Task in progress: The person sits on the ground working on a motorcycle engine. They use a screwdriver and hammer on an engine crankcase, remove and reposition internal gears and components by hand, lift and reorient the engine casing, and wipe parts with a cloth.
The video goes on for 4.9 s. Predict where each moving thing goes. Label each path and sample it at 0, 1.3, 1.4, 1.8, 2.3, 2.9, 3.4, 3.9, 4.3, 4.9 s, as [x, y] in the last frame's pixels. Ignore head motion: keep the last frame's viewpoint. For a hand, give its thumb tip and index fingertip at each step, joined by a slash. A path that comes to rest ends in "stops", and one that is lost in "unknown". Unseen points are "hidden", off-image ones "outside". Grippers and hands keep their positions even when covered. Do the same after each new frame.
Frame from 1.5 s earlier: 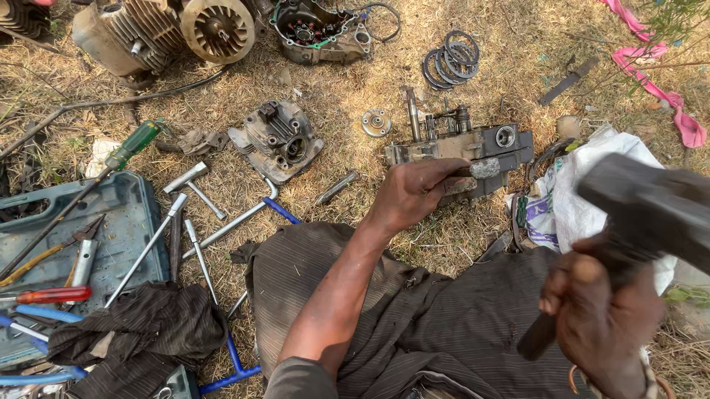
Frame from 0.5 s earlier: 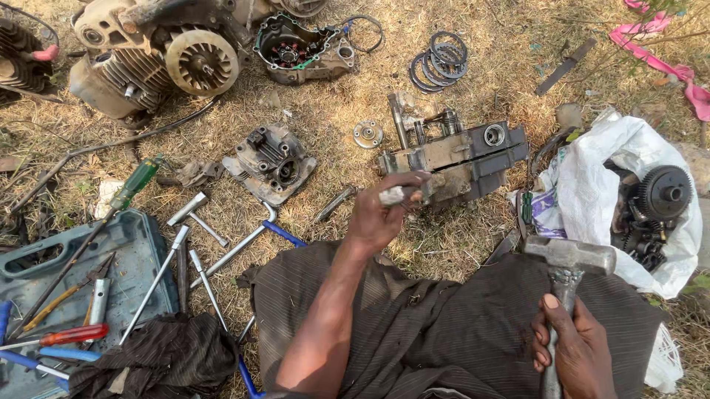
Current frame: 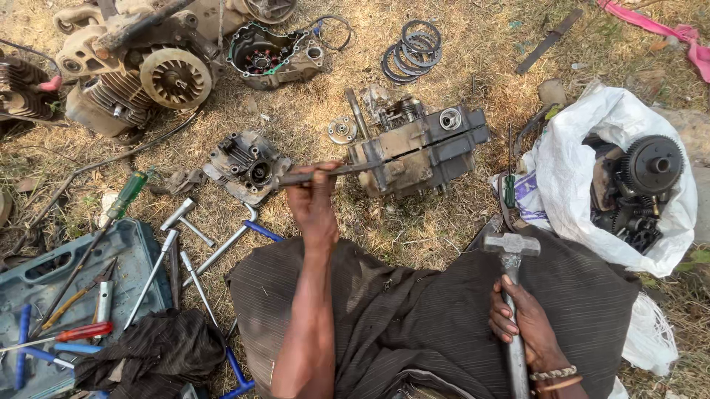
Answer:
steel hammer: [511, 283] [616, 295] [647, 205] [642, 274] [553, 252] [530, 266] [515, 271] [511, 277] [481, 275] [586, 313]
flat steel chisel: [327, 173] [536, 136] [536, 135] [535, 134] [536, 140] [404, 179] [410, 193] [403, 196] [405, 194] [495, 168]
left hand: [328, 174]/[326, 169] [540, 142]/[559, 128] [539, 140]/[557, 124] [536, 140]/[553, 126] [563, 145]/[585, 130] [433, 165]/[418, 181] [454, 190]/[431, 200] [448, 188]/[429, 205] [432, 184]/[417, 199] [551, 193]/[541, 193]
right hand: [511, 279]/[497, 289] [670, 233]/[628, 248] [634, 226]/[603, 239] outside/[702, 216] [545, 257]/[532, 272] [525, 273]/[513, 287] [522, 272]/[517, 284] [504, 273]/[509, 290] [482, 294]/[487, 298] [569, 320]/[558, 325]

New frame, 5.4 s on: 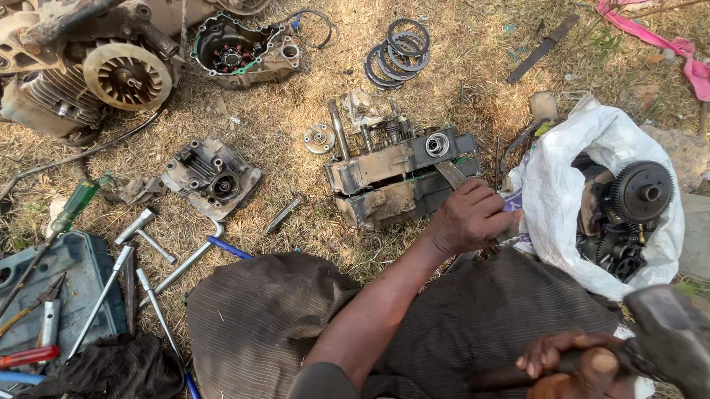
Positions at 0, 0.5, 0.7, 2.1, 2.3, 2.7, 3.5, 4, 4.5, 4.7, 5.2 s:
steel hammer: [632, 355] [509, 291] [574, 339] [609, 397] [489, 311] [465, 314] [408, 301] stops
flat steel chisel: [472, 197] [458, 196] [459, 197] [440, 218] [442, 216] [362, 231] [219, 276] stops
crankcase half with crankshaft and gears: [399, 158] [399, 158] [399, 158] [399, 158] [399, 158] [399, 158] [399, 158] [398, 158] [387, 120] [374, 117] [363, 129]
crankcase half with green gasket: [405, 196] [405, 196] [405, 196] [405, 196] [405, 196] [405, 196] [405, 196] [408, 186] [387, 152] [377, 148] [371, 163]
left hand: [512, 220]/[512, 218] [505, 217]/[492, 216] [506, 211]/[486, 216] [479, 248]/[461, 240] [475, 246]/[458, 241] [377, 207]/[365, 233] [362, 213]/[335, 197] [379, 245]/[331, 192] [348, 184]/[333, 184] [335, 181]/[329, 196] [316, 184]/[316, 201]
right hand: [596, 340]/[570, 332] [514, 311]/[502, 321] [539, 332]/[528, 334] [522, 383]/[518, 383] [479, 341]/[472, 351] [465, 311]/[445, 327] [472, 218]/[470, 213] [474, 153]/[455, 152] [469, 153]/[454, 151] [472, 159]/[460, 160] [463, 169]/[458, 181]

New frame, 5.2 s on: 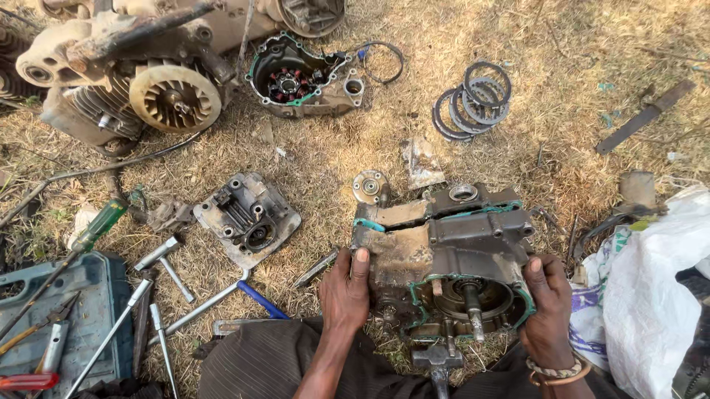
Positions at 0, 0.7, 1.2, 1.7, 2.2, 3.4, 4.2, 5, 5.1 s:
crankcase half with crankshaft and gears: [433, 208] [427, 214] [433, 224] [439, 230] [424, 221] [441, 192] [442, 218] [422, 188] [435, 188]
crankcase half with green gasket: [444, 268] [451, 282] [457, 296] [458, 301] [431, 301] [458, 249] [469, 270] [467, 216] [481, 215]
dark cloth rag: [122, 391] [122, 391] [122, 391] [122, 391] [122, 391] [122, 391] [122, 391] [122, 391] outside
left hand: [362, 252]/[355, 258] [375, 266]/[353, 262] [376, 270]/[358, 254] [396, 272]/[376, 273] [371, 272]/[348, 267] [370, 259]/[373, 241] [392, 286]/[425, 224] outside outside
right hand: [537, 261]/[526, 270] [548, 253]/[539, 254] [564, 262]/[552, 258] [564, 266]/[552, 271] [534, 258]/[512, 255] [541, 248]/[545, 227] [507, 250]/[517, 231] [516, 155]/[512, 149] [537, 161]/[528, 154]

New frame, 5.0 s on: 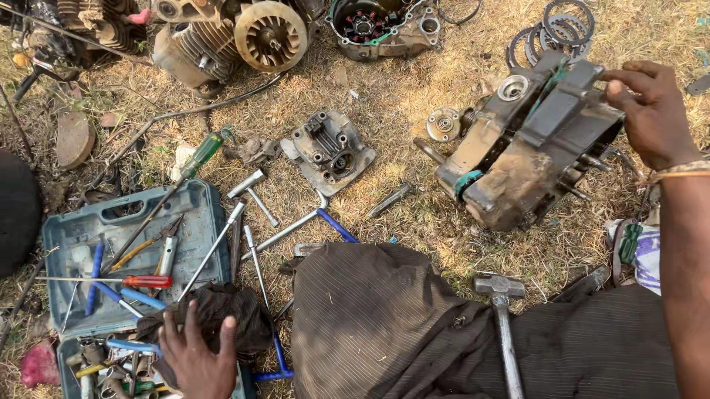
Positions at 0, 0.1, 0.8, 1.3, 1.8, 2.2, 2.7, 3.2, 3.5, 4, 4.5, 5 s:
steel hammer: [504, 327] [504, 327] [504, 327] [504, 327] [492, 334] [481, 335] outside [612, 344] [511, 301] [530, 292] [523, 299] [559, 296]
crankcase half with crankshaft and gears: [495, 124] [508, 125] [603, 147] [603, 147] [603, 147] [593, 132] [610, 129] [626, 129] [628, 130] [562, 136] [478, 154] [547, 128]
crankcase half with green gasket: [538, 155] [552, 154] [628, 171] [628, 171] [628, 171] [624, 146] [635, 148] [644, 150] [647, 155] [573, 176] [516, 161] [572, 116]
dark cloth rag: [216, 316] [211, 324] [360, 342] [580, 259] [545, 208] [538, 201] [561, 200] [566, 206] [563, 219] [592, 98] [510, 79] [530, 141]
left hand: [228, 321]/[192, 305] [243, 319]/[207, 302] [342, 334]/[304, 307] [586, 234]/[571, 203] [581, 217]/[592, 165] [563, 191]/[567, 149] [565, 169]/[562, 143] [584, 181]/[584, 153] [573, 219]/[603, 188] [647, 128]/[635, 119] [534, 51]/[517, 48] [571, 192]/[574, 158]
right hand: [606, 82]/[599, 79] [628, 87]/[616, 85] [543, 272]/[505, 220] [607, 381]/[551, 338] [482, 351]/[493, 327] [477, 317]/[472, 314] [698, 361]/outside [550, 310]/[556, 315] [493, 299]/[499, 298] [506, 292]/[514, 293] [505, 293]/[513, 294] [536, 292]/[546, 292]

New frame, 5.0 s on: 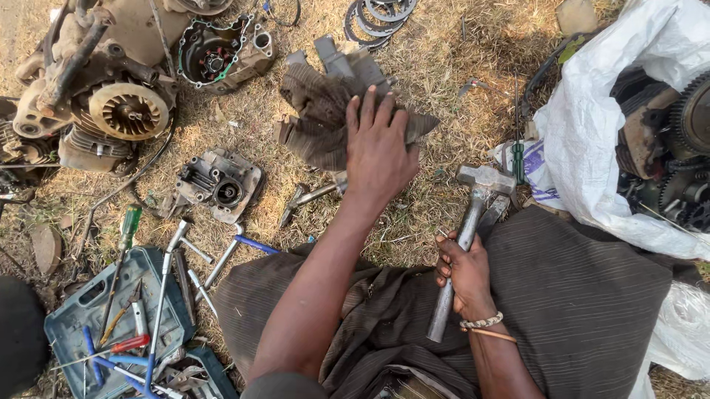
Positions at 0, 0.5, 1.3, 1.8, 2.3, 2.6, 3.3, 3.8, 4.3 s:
steel hammer: [466, 235] [596, 178] [426, 225] [421, 212] [421, 179] [608, 121] [409, 176] [412, 177] [467, 185]
crankcase half with crankshaft and gears: [316, 111] [293, 121] [303, 111] [306, 113] [297, 117] [295, 117] [288, 122] [288, 111] [300, 115]
crankcase half with green gasket: [361, 83] [340, 93] [357, 91] [362, 92] [349, 90] [351, 93] [341, 97] [345, 92] [357, 123]
dark cloth rag: [333, 120] [318, 138] [316, 132] [322, 137] [318, 138] [319, 139] [309, 147] [314, 149] [269, 149]
left hand: [410, 144]/[399, 113] [373, 166]/[363, 134] [376, 153]/[369, 125] [370, 160]/[365, 134] [374, 169]/[366, 140] [377, 174]/[369, 145] [374, 181]/[361, 152] [373, 185]/[364, 156] [265, 180]/[255, 158]
right hand: [440, 240]/[452, 236] [546, 161]/[566, 163] [407, 243]/[416, 233] [402, 230]/[413, 223] [411, 194]/[422, 185] [524, 132]/[538, 135] [400, 202]/[408, 191] [406, 195]/[414, 184] [446, 193]/[454, 189]

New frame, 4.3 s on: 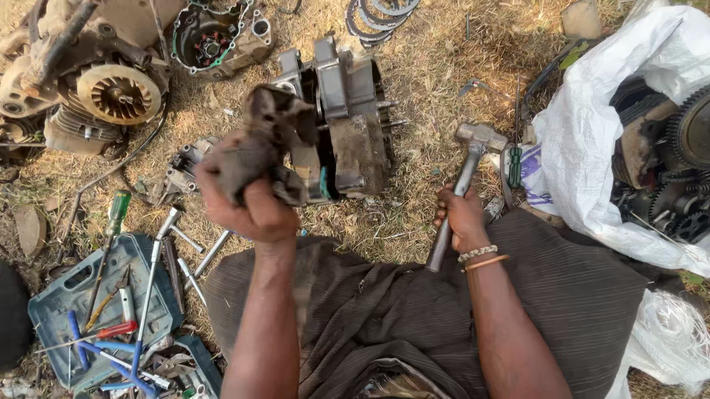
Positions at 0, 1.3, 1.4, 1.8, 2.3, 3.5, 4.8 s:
steel hammer: [461, 186] [402, 159] stops
crankcase half with crankshaft and gears: [297, 111] [339, 123] [340, 121] [338, 117] [325, 116] [289, 123] [284, 119]
crankcase half with green gasket: [355, 122] [350, 99] [353, 96] [356, 91] [379, 96] [445, 112] [445, 112]
dark cloth rag: [264, 144] [270, 197] [268, 197] [264, 189] [244, 181] [238, 163] [231, 163]
left hand: [259, 176]/[250, 153] [321, 191]/[314, 182] [321, 197]/[313, 182] [319, 195]/[308, 174] [296, 176]/[294, 165] [251, 186]/[249, 158] [252, 175]/[253, 153]
right hand: [440, 193]/[448, 189] [378, 168]/[375, 161] [383, 165]/[378, 160] [385, 152]/[378, 127] [398, 156]/[382, 126] [542, 148]/[550, 136] [666, 172]/outside

